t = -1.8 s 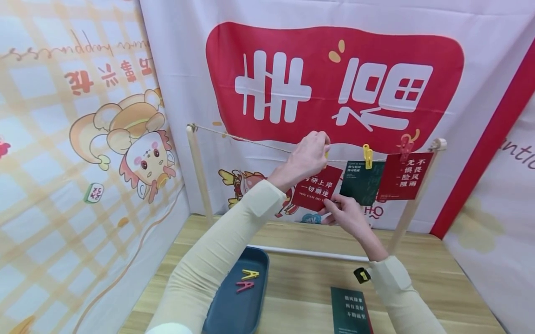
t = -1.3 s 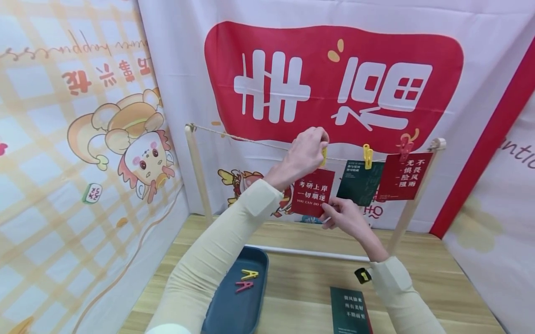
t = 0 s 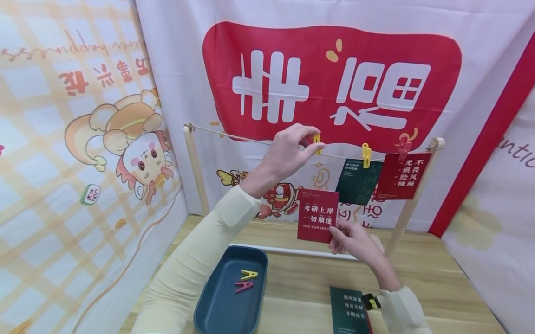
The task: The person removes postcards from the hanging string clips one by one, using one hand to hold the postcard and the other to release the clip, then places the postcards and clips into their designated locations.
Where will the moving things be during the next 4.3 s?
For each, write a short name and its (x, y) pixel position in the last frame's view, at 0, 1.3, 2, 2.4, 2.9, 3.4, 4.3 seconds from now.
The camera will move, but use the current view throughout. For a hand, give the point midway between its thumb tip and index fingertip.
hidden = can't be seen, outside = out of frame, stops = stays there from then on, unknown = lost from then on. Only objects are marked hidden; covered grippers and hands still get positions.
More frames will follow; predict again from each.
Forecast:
red postcard with horizontal text: (318, 216) (330, 253) (337, 267) (342, 281) (347, 297) (351, 305) (348, 308)
yellow clothespin: (318, 143) (288, 172) (264, 206) (263, 224) (255, 255) (253, 281) (251, 292)
left hand: (318, 142) (283, 171) (259, 203) (255, 224) (252, 256) (250, 279) (244, 292)
right hand: (323, 232) (337, 269) (346, 285) (351, 296) (359, 315) (362, 322) (364, 325)

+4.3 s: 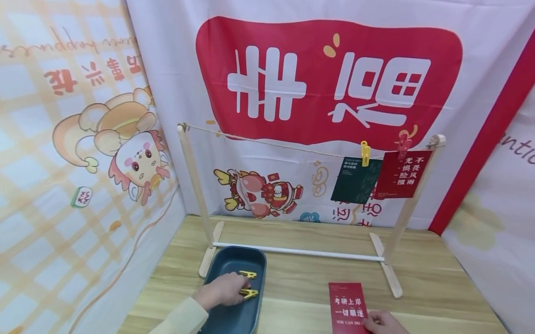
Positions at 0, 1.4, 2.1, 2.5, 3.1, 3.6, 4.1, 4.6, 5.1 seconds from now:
left hand: (242, 294) (238, 288) (250, 259) (263, 247) (284, 220) (311, 195) (330, 168) (348, 151) (362, 151)

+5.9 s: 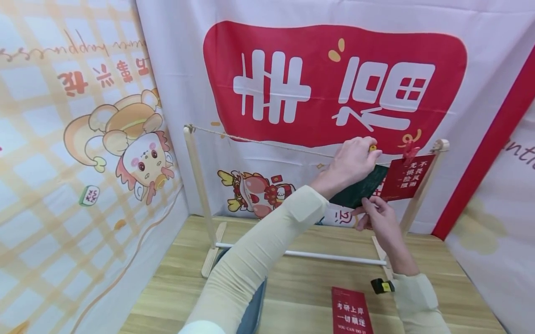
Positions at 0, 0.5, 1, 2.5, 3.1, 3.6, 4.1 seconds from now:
dark green postcard: (359, 188) (360, 188) (356, 191) (350, 227) (346, 255) (351, 277) (350, 290)
yellow clothespin: (373, 148) (374, 148) (374, 146) (341, 165) (307, 183) (278, 193) (258, 210)
left hand: (375, 151) (376, 151) (377, 148) (341, 164) (304, 183) (270, 195) (249, 212)
right hand: (357, 201) (357, 201) (357, 204) (360, 246) (359, 271) (361, 291) (361, 307)

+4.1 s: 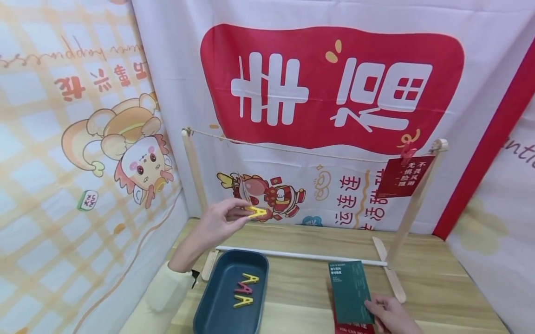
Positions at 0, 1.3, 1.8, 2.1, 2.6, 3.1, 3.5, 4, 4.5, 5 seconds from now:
dark green postcard: (350, 291) hidden hidden hidden (351, 312) stops
yellow clothespin: (257, 212) (243, 299) (240, 305) (241, 304) (243, 300) (242, 298) (238, 303) stops
left hand: (248, 215) (238, 300) (235, 307) (234, 310) (229, 320) (234, 309) (241, 292) (252, 259) (274, 247) (307, 234)

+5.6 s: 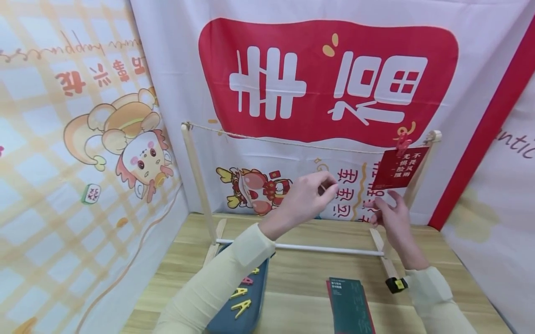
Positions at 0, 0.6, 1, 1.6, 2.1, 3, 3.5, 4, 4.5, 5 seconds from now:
red postcard with vertical text: (400, 168) (400, 168) (399, 169) (400, 171) (400, 174) (402, 172) (392, 174) (385, 183) (377, 202) (371, 223)
red clothespin: (402, 147) (402, 147) (402, 147) (399, 142) (406, 135) (406, 133) (398, 126) (386, 110) (331, 122) (287, 162)
left hand: (334, 189) (368, 151) (389, 138) (398, 141) (409, 144) (409, 134) (405, 120) (388, 113) (336, 124) (290, 167)
right hand: (378, 193) (381, 188) (383, 185) (386, 189) (392, 188) (397, 189) (390, 191) (392, 199) (390, 216) (384, 233)

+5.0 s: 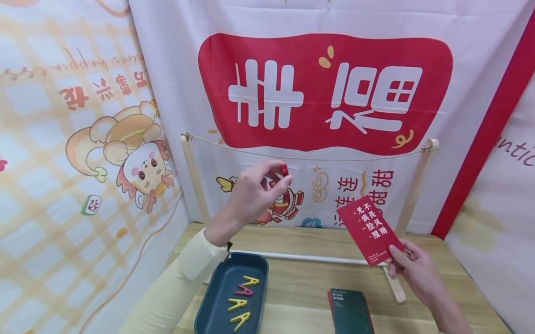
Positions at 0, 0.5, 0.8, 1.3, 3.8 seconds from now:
red postcard with vertical text: (370, 231) (371, 249) (368, 267) (358, 288) hidden
red clothespin: (283, 171) (263, 207) (252, 245) (244, 292) (240, 331)
left hand: (286, 176) (262, 212) (252, 245) (241, 294) (229, 328)
right hand: (384, 242) (380, 264) (377, 279) (366, 303) unknown

